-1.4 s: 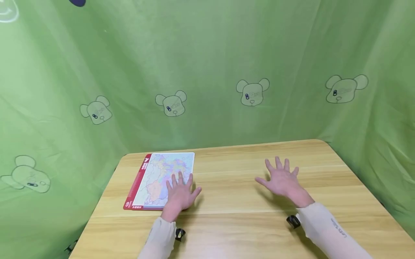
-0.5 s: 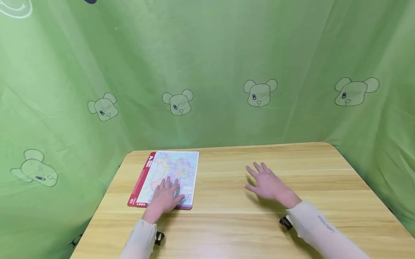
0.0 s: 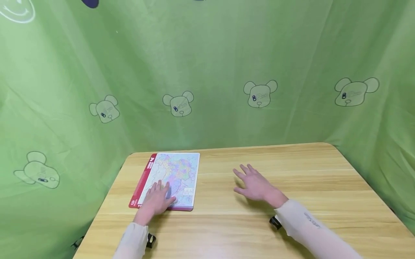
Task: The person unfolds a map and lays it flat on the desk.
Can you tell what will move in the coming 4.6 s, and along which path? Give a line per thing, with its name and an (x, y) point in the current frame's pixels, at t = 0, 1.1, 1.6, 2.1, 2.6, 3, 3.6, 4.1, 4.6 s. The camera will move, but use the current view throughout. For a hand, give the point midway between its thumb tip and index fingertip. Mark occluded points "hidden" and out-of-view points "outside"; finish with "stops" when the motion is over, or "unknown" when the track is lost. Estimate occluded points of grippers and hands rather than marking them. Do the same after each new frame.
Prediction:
folding map with red border: (167, 180) (167, 180) (167, 180) (167, 180) (167, 180) (166, 180) (167, 180) (171, 180) (176, 179)
left hand: (183, 189) (169, 191) (166, 192) (163, 193) (161, 194) (162, 197) (161, 198) (165, 199) (171, 200)
right hand: (243, 178) (217, 187) unknown

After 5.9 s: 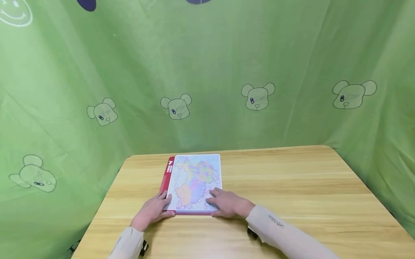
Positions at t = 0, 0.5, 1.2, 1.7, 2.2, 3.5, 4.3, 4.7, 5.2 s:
folding map with red border: (191, 183) (195, 183) (203, 183) (209, 181) (214, 181) (226, 180) (230, 179) stops
left hand: (184, 203) (188, 204) (195, 205) (201, 204) (206, 204) (219, 203) (222, 202) (220, 202) (217, 202)
right hand: (219, 206) (223, 206) (230, 204) (237, 204) (241, 203) (255, 200) (259, 200) (255, 201) (242, 203)

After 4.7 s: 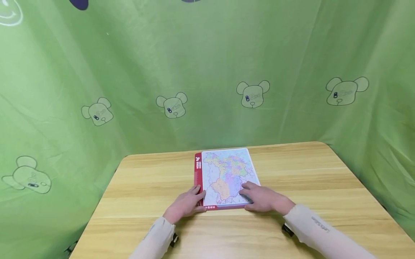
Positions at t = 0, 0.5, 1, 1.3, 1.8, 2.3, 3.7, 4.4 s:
right hand: (252, 198) (238, 200) (228, 200) (227, 200) (227, 195) (229, 187) (237, 181) (245, 173)

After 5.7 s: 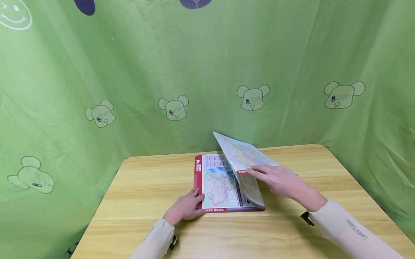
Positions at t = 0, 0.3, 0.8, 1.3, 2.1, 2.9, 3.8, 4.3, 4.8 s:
folding map with red border: (237, 174) (238, 173) (240, 173) (241, 171) (243, 168) (245, 166) (246, 165) (249, 165) (251, 166)
left hand: (216, 202) (215, 202) (213, 203) (211, 203) (206, 204) (200, 204) (194, 204) (194, 204) unknown
right hand: (265, 174) (270, 173) (276, 173) (281, 173) (287, 172) (292, 173) (296, 174) (302, 176) (308, 178)

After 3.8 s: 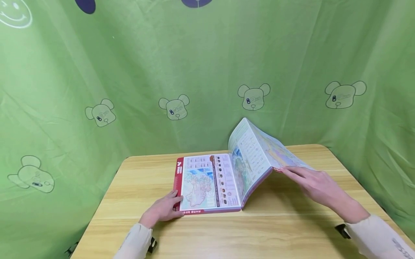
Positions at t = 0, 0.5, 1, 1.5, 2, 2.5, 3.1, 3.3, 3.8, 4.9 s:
folding map with red border: (247, 165) (250, 165) (252, 166) (255, 168) (258, 170) (260, 171) (261, 172) (262, 172) (263, 174) (264, 177)
right hand: (297, 174) (304, 176) (309, 178) (316, 180) (323, 182) (326, 184) (328, 184) (329, 184) (331, 186) (326, 190)

